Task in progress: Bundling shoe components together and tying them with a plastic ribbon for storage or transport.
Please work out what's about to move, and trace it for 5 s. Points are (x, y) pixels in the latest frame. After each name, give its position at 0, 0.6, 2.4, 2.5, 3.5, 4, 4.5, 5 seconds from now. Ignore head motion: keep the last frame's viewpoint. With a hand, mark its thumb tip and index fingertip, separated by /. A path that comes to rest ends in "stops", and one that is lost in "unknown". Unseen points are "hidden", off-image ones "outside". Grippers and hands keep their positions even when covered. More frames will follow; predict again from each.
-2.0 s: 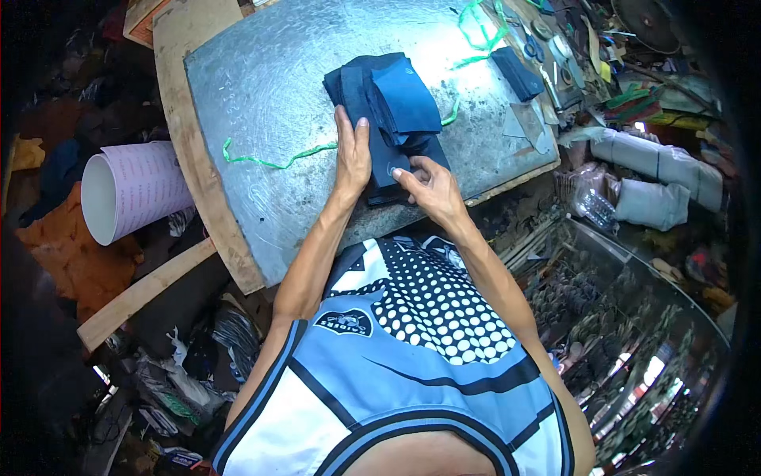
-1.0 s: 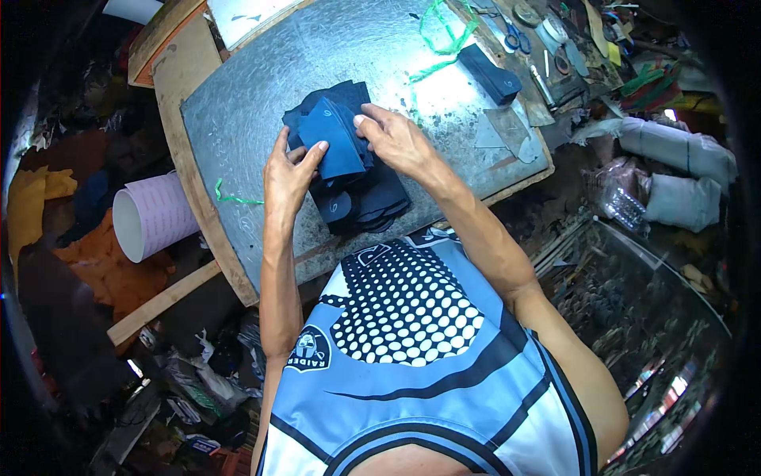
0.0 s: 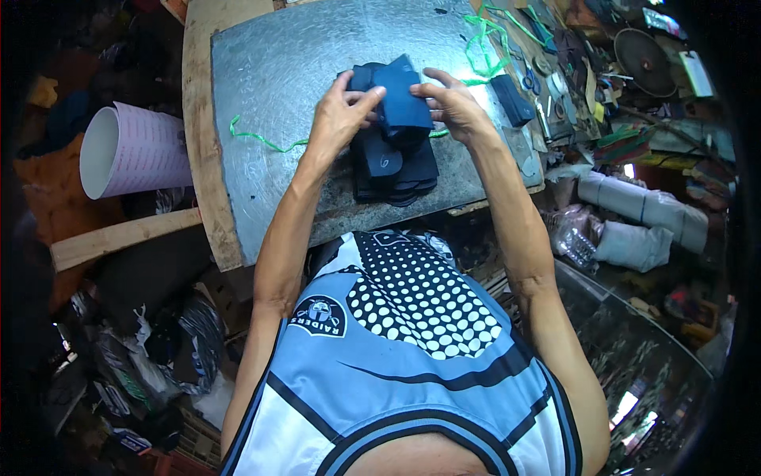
stack of bright blue shoe pieces: (402, 98) (385, 109) stops
small stack of narrow navy shoe pieces: (511, 100) (511, 100) (504, 102) (502, 102) (523, 100) (415, 94) (411, 103) (408, 98)
left hand: (383, 92)/(349, 76) (369, 106)/(347, 98) (352, 110)/(296, 89) (344, 110)/(287, 89) (349, 113)/(296, 89) (379, 112)/(333, 91) (374, 116)/(341, 89) (379, 117)/(344, 89)
right hand: (413, 91)/(425, 74) (399, 104)/(408, 90) (519, 106)/(522, 112) (516, 106)/(519, 112) (533, 108)/(530, 102) (431, 105)/(432, 102) (422, 121)/(426, 117) (422, 120)/(420, 94)

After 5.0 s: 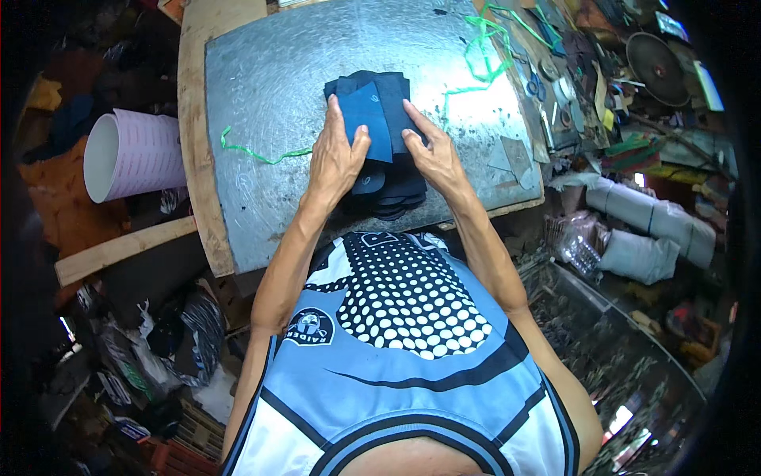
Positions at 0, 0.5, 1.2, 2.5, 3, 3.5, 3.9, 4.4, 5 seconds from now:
stack of bright blue shoe pieces: (366, 121) (366, 121) (350, 146) stops
small stack of narrow navy shoe pieces: (394, 109) (387, 101) (399, 98) hidden hidden (414, 132) stops
green plastic ribbon: (448, 94) (448, 94) (324, 152) (444, 93) (434, 84) (391, 156) (402, 134) (405, 40) (296, 75)
left hand: (363, 130)/(329, 101) (366, 129)/(334, 102) (293, 183)/(280, 179) (402, 79)/(387, 106) (401, 96)/(410, 111) (401, 120)/(402, 113) (405, 121)/(404, 116) (413, 123)/(414, 114) (393, 111)/(402, 102)
right hand: (407, 133)/(407, 104) (404, 142)/(385, 117) (418, 141)/(397, 115) (391, 149)/(385, 127) (416, 157)/(401, 135) (424, 145)/(416, 142) (434, 137)/(434, 137) (400, 96)/(398, 90) (410, 121)/(400, 136)

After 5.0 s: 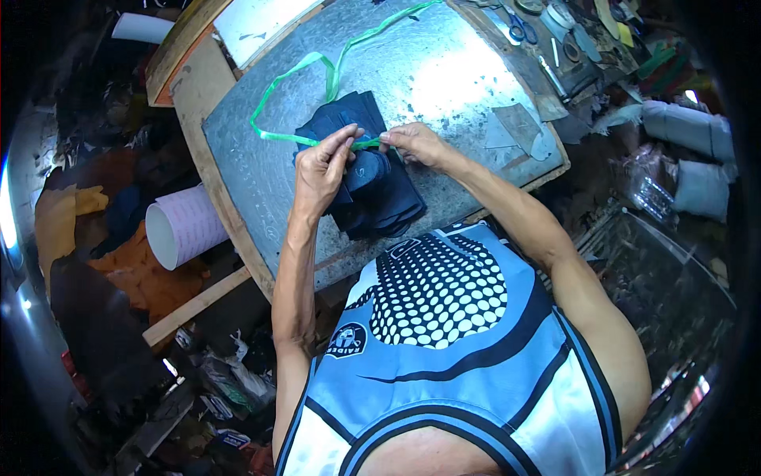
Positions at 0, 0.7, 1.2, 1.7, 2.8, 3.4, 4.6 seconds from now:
green plastic ribbon: (271, 134) (264, 164) (272, 146) (279, 139) (286, 134) (300, 138) (320, 120)
left hand: (348, 143)/(356, 128) (333, 157)/(326, 155) (332, 143)/(330, 147) (330, 148)/(327, 158) (346, 171)/(347, 178) (347, 205)/(338, 202) (302, 124)/(306, 123)
right hand: (383, 136)/(383, 151) (338, 139)/(335, 132) (351, 152)/(346, 137) (372, 130)/(383, 128) (377, 111)/(368, 142) (359, 167)/(361, 176) (342, 137)/(341, 145)

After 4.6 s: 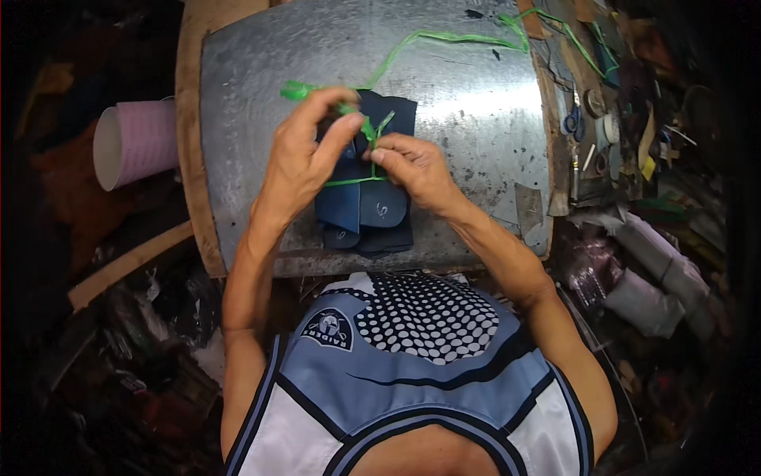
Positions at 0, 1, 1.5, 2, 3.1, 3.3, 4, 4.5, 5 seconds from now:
green plastic ribbon: (366, 127) (365, 126) (372, 127) (375, 126) (335, 139) (370, 126) (356, 131) (358, 110) (385, 126)
left hand: (350, 126)/(353, 125) (364, 178)/(350, 176) (366, 176)/(352, 173) (365, 178)/(352, 175) (355, 231)/(345, 224) (347, 243)/(343, 239) (361, 189)/(362, 193) (368, 178)/(360, 163) (364, 174)/(352, 168)
right hand: (378, 155)/(369, 160) (394, 160)/(386, 148) (402, 179)/(392, 168) (440, 189)/(429, 201) (392, 225)/(372, 220) (422, 188)/(409, 199) (390, 177)/(383, 180) (369, 154)/(365, 160) (449, 139)/(429, 135)

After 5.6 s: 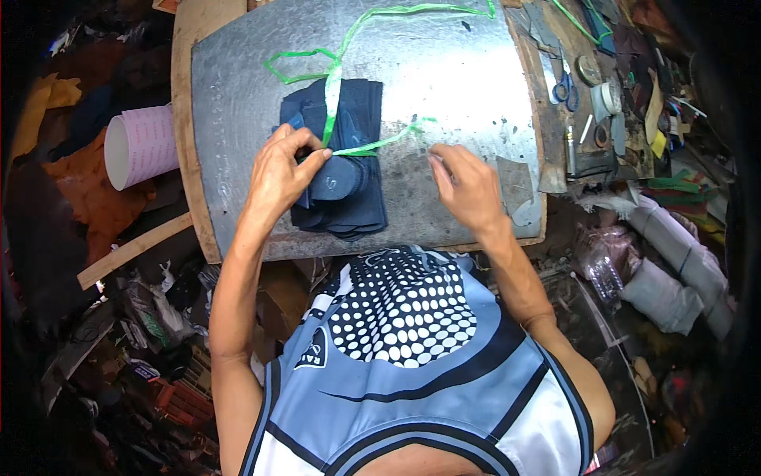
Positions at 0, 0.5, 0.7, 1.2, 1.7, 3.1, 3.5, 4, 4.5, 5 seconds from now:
right hand: (438, 162)/(435, 144) (382, 132)/(380, 125) (359, 141)/(353, 134) (362, 155)/(354, 145) (365, 163)/(363, 153) (352, 155)/(365, 152) (361, 154)/(356, 143) (369, 147)/(359, 134) (368, 162)/(361, 153) (362, 154)/(359, 151)

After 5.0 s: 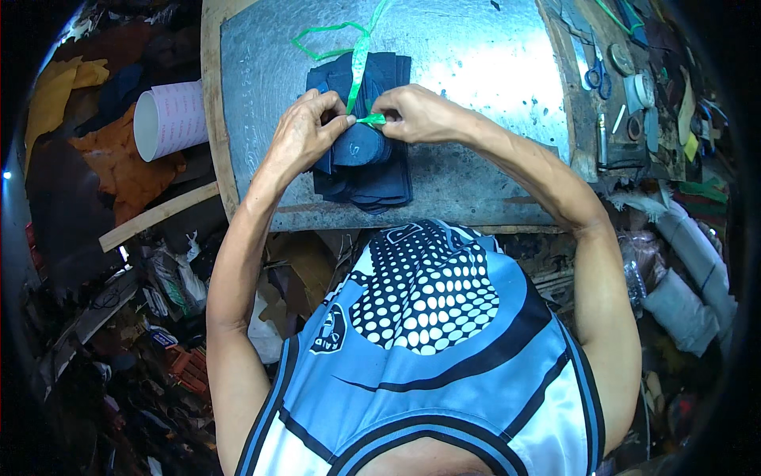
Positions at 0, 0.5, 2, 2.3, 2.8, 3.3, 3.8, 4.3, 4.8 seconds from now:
green plastic ribbon: (357, 76) (354, 73) (356, 73) (363, 66) (381, 58) (359, 82) (349, 84) (377, 82) (350, 54)
left hand: (351, 119)/(337, 120) (350, 120)/(334, 120) (355, 117)/(340, 116) (358, 113)/(344, 113) (364, 109)/(357, 101) (364, 111)/(356, 107) (361, 116)/(359, 107) (350, 112)/(341, 115) (341, 105)/(333, 111)
right hand: (387, 126)/(384, 123) (386, 123)/(386, 116) (393, 66)/(382, 91) (439, 134)/(432, 126) (384, 126)/(371, 115) (375, 100)/(377, 93) (373, 107)/(373, 110) (392, 107)/(398, 113) (336, 101)/(357, 130)

